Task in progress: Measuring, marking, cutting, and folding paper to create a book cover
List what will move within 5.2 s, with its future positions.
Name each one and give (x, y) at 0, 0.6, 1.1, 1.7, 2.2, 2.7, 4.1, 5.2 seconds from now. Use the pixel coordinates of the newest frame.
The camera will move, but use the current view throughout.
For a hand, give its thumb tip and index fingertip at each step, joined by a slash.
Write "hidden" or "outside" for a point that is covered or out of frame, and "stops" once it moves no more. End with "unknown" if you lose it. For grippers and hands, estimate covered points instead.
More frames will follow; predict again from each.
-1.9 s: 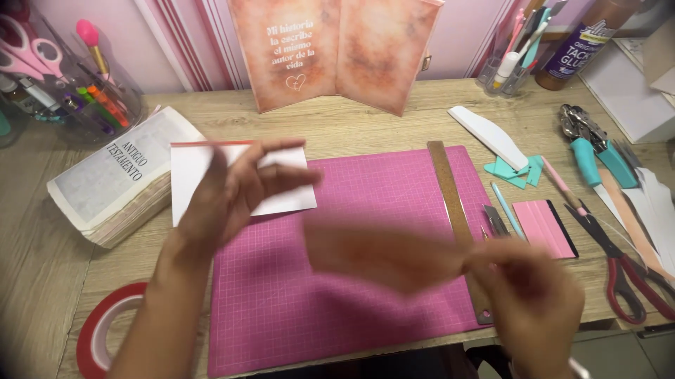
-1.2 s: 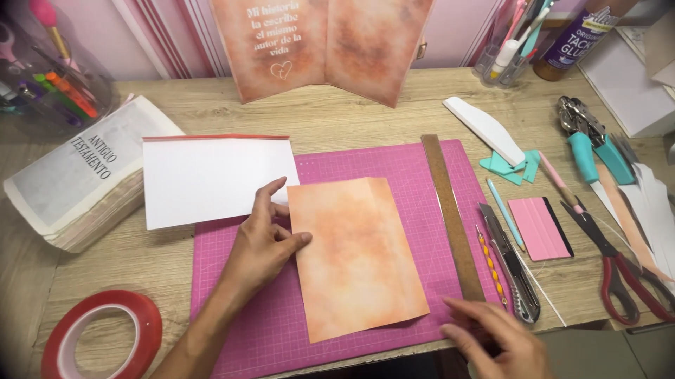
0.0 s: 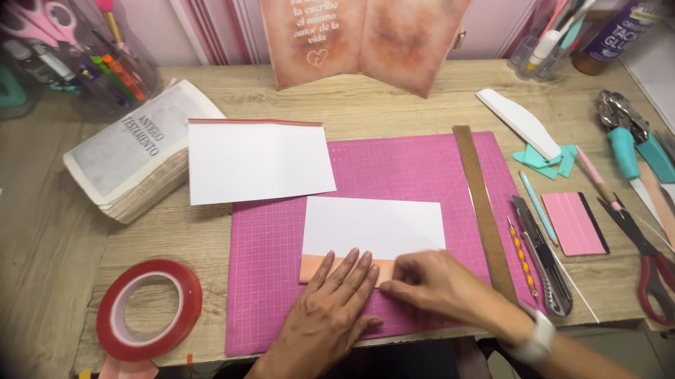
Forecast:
plain peach marbled paper sheet with white back: (372, 240) (374, 242) (371, 241) (370, 233) (367, 234) (368, 242) (362, 259) (386, 250)
peach "Santa Biblia" title page with white back: (259, 160) (259, 160) (259, 160) (259, 160) (259, 160) (259, 160) (259, 160) (288, 146)
left hand: (383, 320)/(379, 267) (381, 318)/(379, 279) (353, 293)/(368, 271) (314, 262)/(337, 228) (299, 259)/(324, 202) (327, 297)/(326, 204) (399, 276)/(394, 224) (281, 152)/(279, 139)
right hand: (383, 288)/(406, 296) (442, 290)/(467, 304) (382, 290)/(397, 292) (322, 284)/(339, 285) (290, 280)/(303, 284) (399, 295)/(395, 255) (398, 282)/(400, 239) (424, 261)/(431, 233)

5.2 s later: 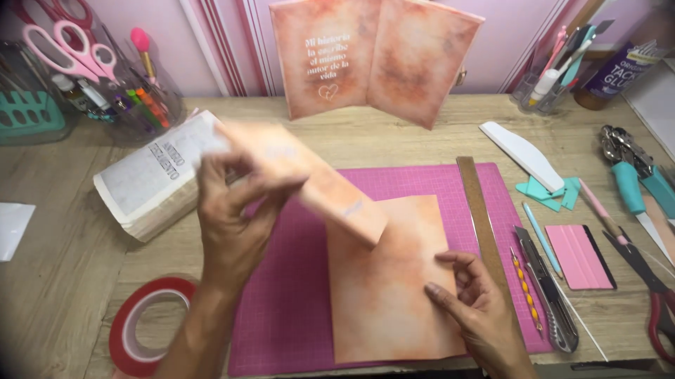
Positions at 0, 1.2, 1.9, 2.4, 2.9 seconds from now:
plain peach marbled paper sheet with white back: (392, 279) (390, 278) (391, 284) (387, 274) (452, 272)
peach "Santa Biblia" title page with white back: (301, 179) (278, 233) stops
steel ruler with cork back: (484, 240) (484, 240) (487, 246) (493, 260) hidden
left hand: (294, 184)/(293, 173) (368, 304)/(373, 271) (447, 348)/(457, 323) (448, 336)/(449, 317) (479, 365)/(464, 348)
right hand: (430, 291)/(437, 264) (436, 285)/(452, 245) (501, 374)/(503, 331) (496, 369)/(507, 337) unknown

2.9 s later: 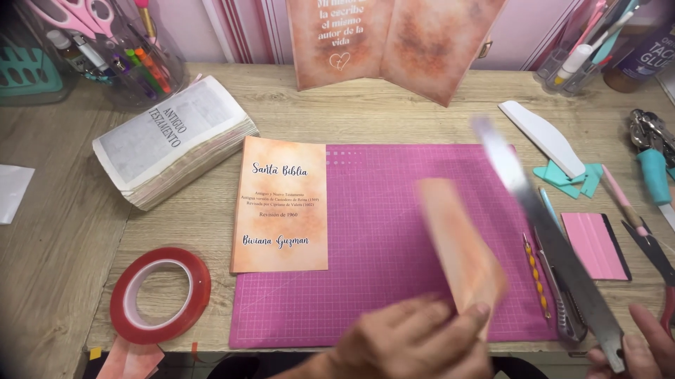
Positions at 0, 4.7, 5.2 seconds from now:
plain peach marbled paper sheet with white back: (464, 253) (427, 231) (427, 231)
left hand: (488, 350)/(471, 332) (383, 236)/(382, 205) (384, 235)/(382, 205)

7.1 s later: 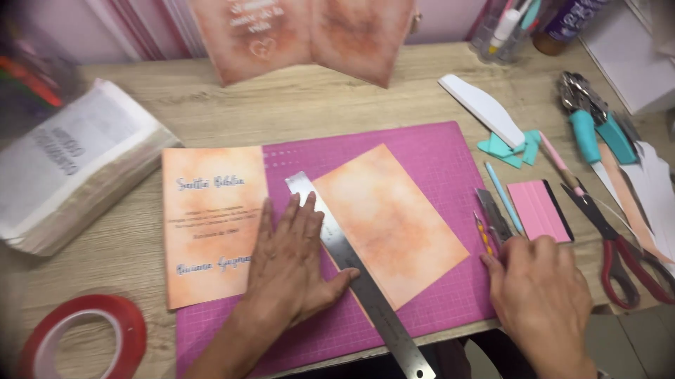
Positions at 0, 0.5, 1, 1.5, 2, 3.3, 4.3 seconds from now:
yellow beaded scoring stylus: (488, 242) (400, 195) (345, 195) (345, 198) (436, 324) (444, 351) (464, 214)
left hand: (362, 271)/(322, 208) (370, 292)/(318, 207) stops
right hand: (485, 261)/(515, 257) (371, 192)/(378, 185) (319, 193)/(312, 181) (320, 195)/(311, 183) (402, 319)/(388, 306) (415, 350)/(398, 327) (482, 168)/(393, 226)

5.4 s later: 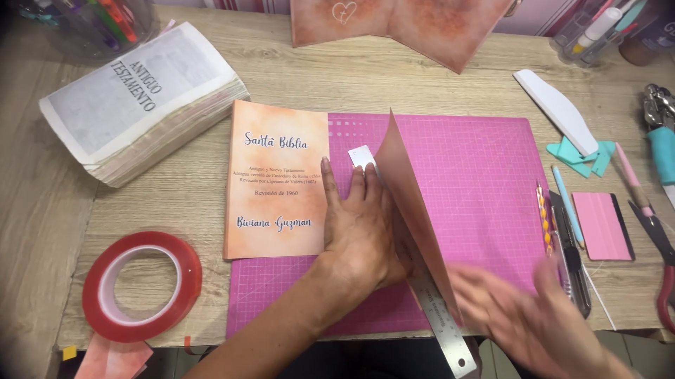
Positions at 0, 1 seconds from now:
plain peach marbled paper sheet with white back: (413, 216) (440, 221)
steel ruler with cork back: (410, 265) (540, 192)
left hand: (415, 254)/(389, 176) (387, 192)/(350, 140)
right hand: (551, 252)/(448, 268) (540, 267)/(553, 225)

